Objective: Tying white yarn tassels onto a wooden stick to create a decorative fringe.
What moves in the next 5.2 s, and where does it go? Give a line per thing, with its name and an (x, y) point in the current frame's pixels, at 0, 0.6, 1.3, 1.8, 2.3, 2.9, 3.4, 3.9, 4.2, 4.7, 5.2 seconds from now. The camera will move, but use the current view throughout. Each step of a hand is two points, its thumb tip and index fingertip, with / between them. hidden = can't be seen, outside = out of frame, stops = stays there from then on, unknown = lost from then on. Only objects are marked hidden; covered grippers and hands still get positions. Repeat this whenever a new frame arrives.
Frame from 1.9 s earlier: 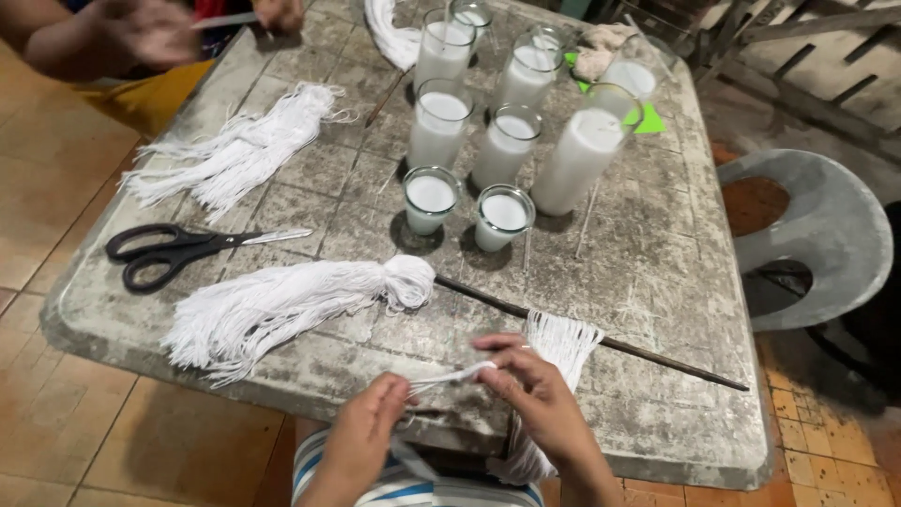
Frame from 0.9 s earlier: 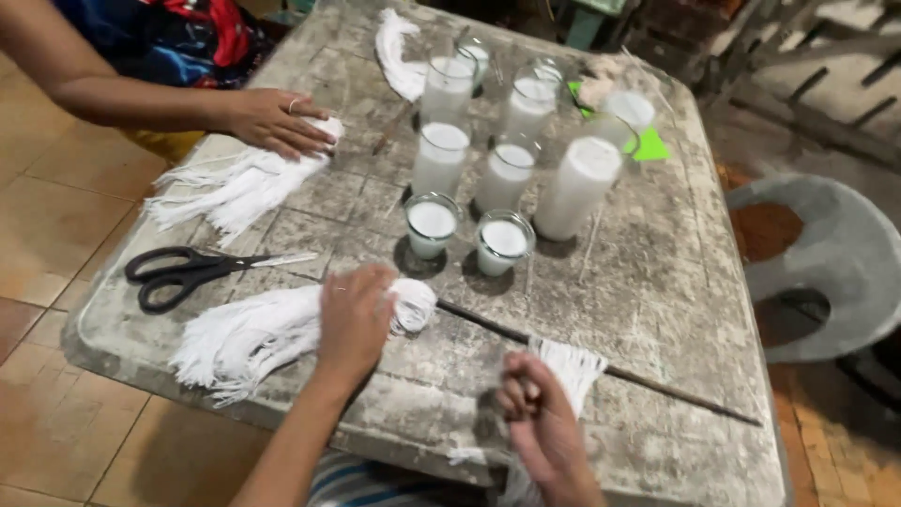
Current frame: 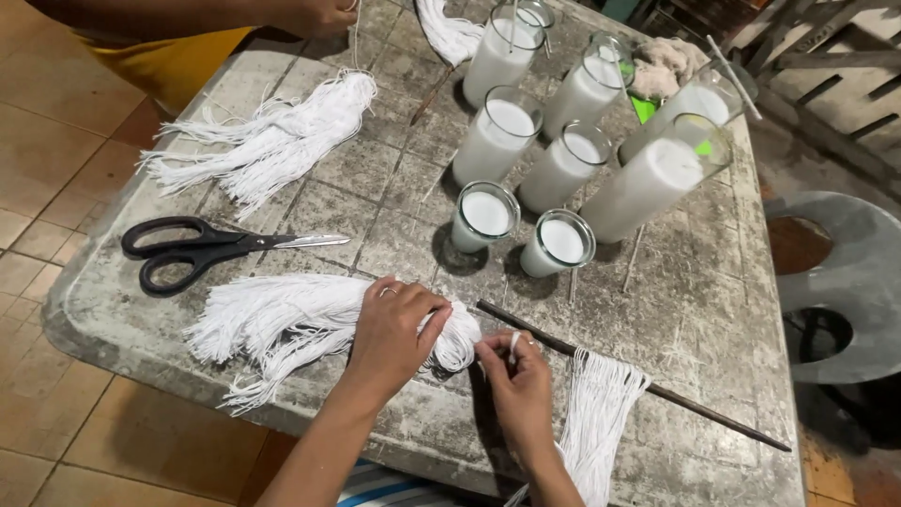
small bunch of white yarn strands: (515, 346) (576, 377) (677, 470) (499, 399) (481, 399) (512, 413) (579, 386) (623, 400) (615, 402) (627, 395) (769, 445)
single white yarn strand: hidden hidden hidden hidden hidden hidden hidden (351, 411) (368, 451) (377, 450) (449, 404)
left hand: (451, 312)/(449, 307) (445, 307)/(447, 307) (562, 476)/(569, 502) (377, 393)/(381, 377) (439, 405)/(432, 399) (463, 407)/(457, 410) (506, 423)/(524, 408) (466, 375)/(465, 339) (571, 417)/(566, 411) (571, 402)/(567, 407) (282, 226)/(275, 203)
right hand: (481, 349)/(479, 354) (547, 398)/(544, 407) (683, 414)/(681, 419) (585, 405)/(601, 397) (444, 420)/(440, 390) (494, 423)/(498, 412) (597, 382)/(600, 385) (606, 391)/(594, 384) (586, 399)/(571, 377) (605, 395)/(592, 380) outside/(897, 451)

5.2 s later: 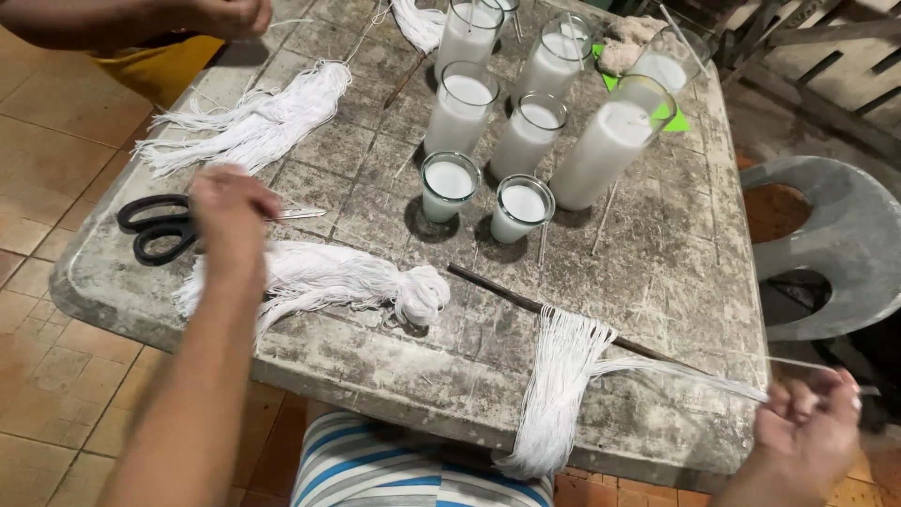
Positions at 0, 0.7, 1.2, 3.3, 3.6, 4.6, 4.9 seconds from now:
small bunch of white yarn strands: (725, 383) (524, 282) (510, 276) (606, 428) (465, 363) (481, 373) (488, 369)
single white yarn strand: (418, 353) (490, 317) (458, 219) (347, 235) stops
left hand: (251, 187)/(245, 168) (467, 265)/(462, 263) (397, 144)/(400, 159) (419, 435)/(451, 406) (431, 377)/(414, 359) (455, 383)/(455, 377) (454, 385)/(459, 373)
right hand: (846, 378)/(838, 377) (512, 277)/(514, 280) (494, 278)/(510, 260) (522, 407)/(506, 398) (450, 362)/(439, 371) (470, 378)/(469, 399) (474, 372)/(463, 377)

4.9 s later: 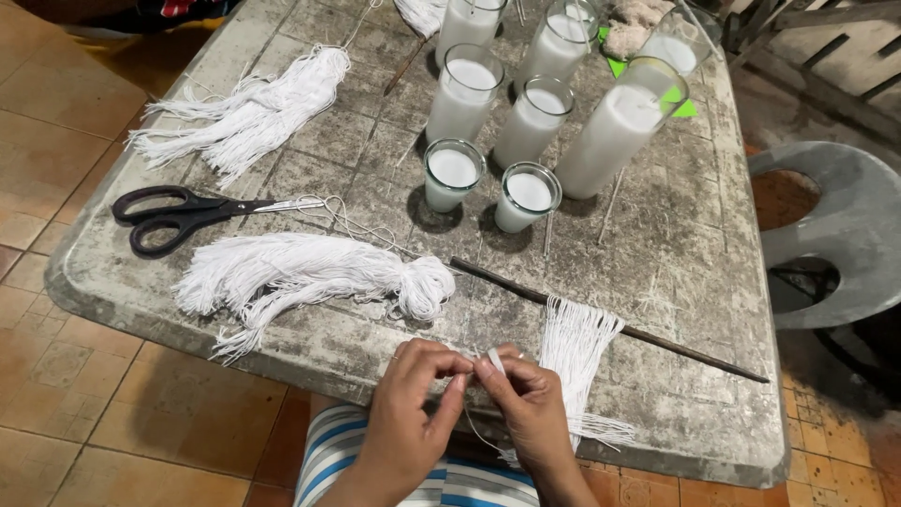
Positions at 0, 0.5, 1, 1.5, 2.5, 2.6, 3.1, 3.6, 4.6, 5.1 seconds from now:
small bunch of white yarn strands: (496, 363) (674, 334) (620, 327) (475, 348) (491, 342) (502, 340) (498, 349) (492, 375) (493, 358) (488, 352)
left hand: (461, 380)/(466, 367) (389, 360)/(400, 345) (446, 349)/(465, 363) (433, 367)/(441, 353) (463, 393)/(468, 395) (477, 410)/(474, 418) (473, 378)/(465, 360) (472, 379)/(478, 377) (474, 374)/(469, 360) (464, 369)/(474, 349)
right hand: (481, 366)/(469, 371) (720, 294)/(703, 295) (645, 304)/(646, 311) (464, 377)/(462, 348) (488, 346)/(484, 343) (485, 345)/(491, 342) (482, 353)/(488, 350) (482, 383)/(474, 381) (479, 361)/(482, 355) (482, 360)/(479, 363)

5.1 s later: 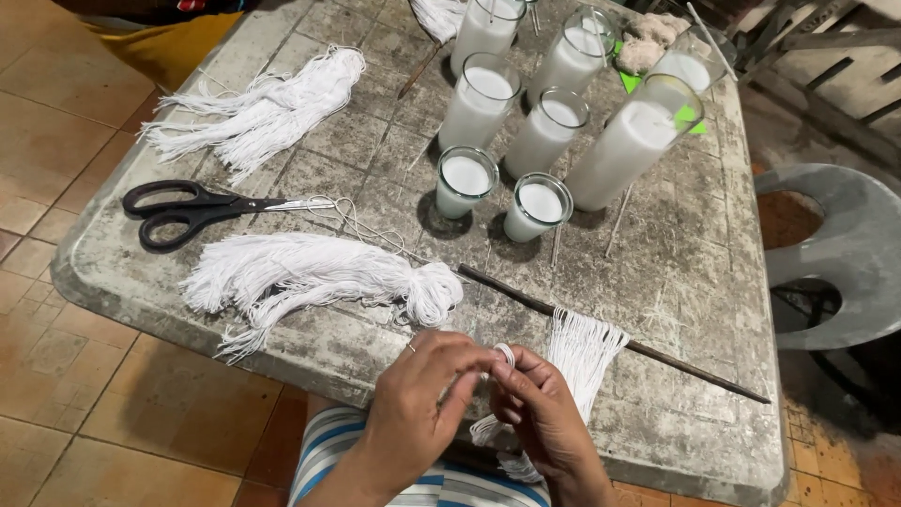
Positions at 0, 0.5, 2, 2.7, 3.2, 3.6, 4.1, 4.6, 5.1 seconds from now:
small bunch of white yarn strands: (503, 358) (498, 358) (487, 369) (564, 403) (490, 422) (534, 355) (557, 360) (515, 371) (507, 374)
single white yarn strand: (362, 227) (362, 227) (362, 227) (362, 227) (362, 227) (373, 227) (392, 232) (390, 236) (467, 360)
left hand: (479, 375)/(491, 354) (486, 372)/(480, 363) (466, 361)/(470, 346) (441, 369)/(444, 375) (455, 294)/(456, 259) (477, 264)/(480, 254) (522, 365)/(526, 363) (477, 363)/(490, 343) (479, 375)/(479, 355)
right hand: (494, 366)/(491, 369) (496, 355)/(492, 369) (474, 363)/(477, 366) (554, 423)/(524, 397) (476, 445)/(463, 442) (524, 358)/(511, 357) (542, 356)/(537, 354) (503, 385)/(498, 365) (494, 385)/(484, 362)

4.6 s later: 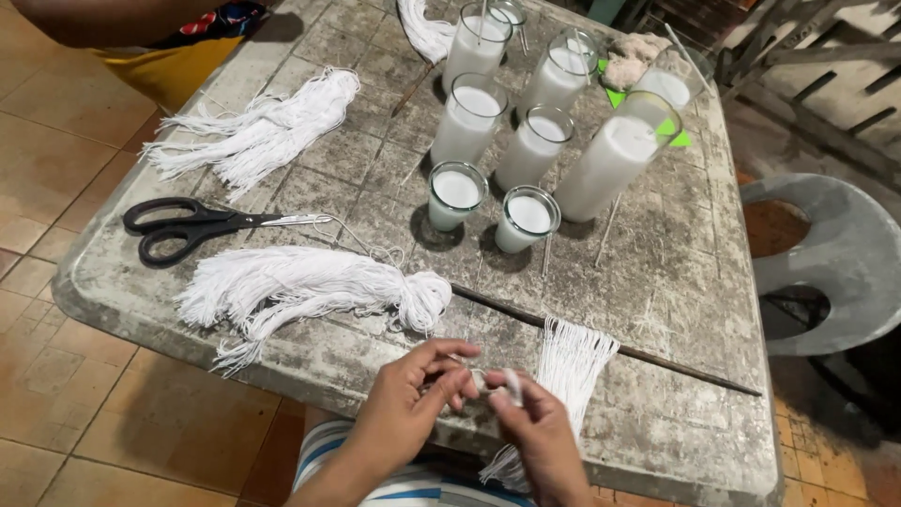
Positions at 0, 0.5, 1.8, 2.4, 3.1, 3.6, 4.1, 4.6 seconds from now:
small bunch of white yarn strands: (507, 384) (497, 387) (703, 433) (604, 420) (492, 365) (493, 370) (489, 372) (510, 366)
single white yarn strand: (380, 253) (457, 373) (601, 350) (492, 371) hidden hidden hidden hidden
left hand: (466, 377)/(479, 357) (467, 389)/(468, 368) (479, 327)/(500, 317) (445, 351)/(448, 345) (455, 358)/(452, 366) (472, 370)/(466, 373) (468, 373)/(470, 367) (481, 390)/(493, 382)
right hand: (494, 399)/(490, 378) (485, 399)/(476, 376) (775, 399)/(772, 398) (601, 440)/(603, 445) (479, 361)/(475, 367) (483, 377)/(476, 378) (474, 377)/(477, 395) (525, 344)/(522, 373)

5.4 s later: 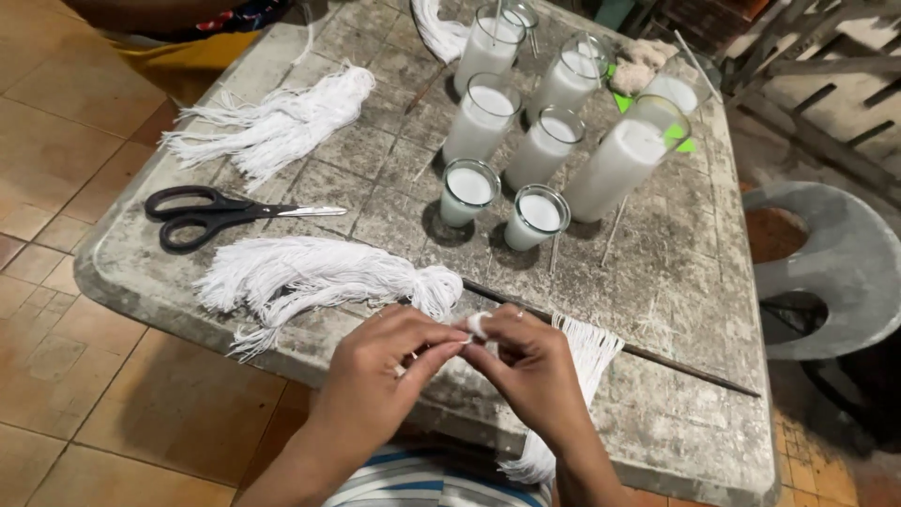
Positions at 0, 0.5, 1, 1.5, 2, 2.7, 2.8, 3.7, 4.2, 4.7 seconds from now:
small bunch of white yarn strands: (477, 328) (499, 377) (513, 346) (501, 377) (502, 378) (495, 374) (495, 374) (497, 377) (500, 378) (513, 367)
left hand: (454, 351)/(460, 332) (476, 379)/(477, 375) (506, 411)/(503, 417) (495, 348)/(486, 346) (501, 362)/(506, 344) (487, 360)/(485, 351) (476, 355)/(476, 353) (456, 345)/(451, 349) (453, 349)/(448, 339) (501, 354)/(499, 341)
right hand: (464, 351)/(465, 328) (488, 395)/(483, 381) (507, 348)/(508, 340) (504, 361)/(508, 365) (509, 355)/(505, 363) (495, 354)/(497, 368) (495, 353)/(501, 368) (494, 365)/(497, 377) (493, 360)/(485, 356) (501, 359)/(504, 358)

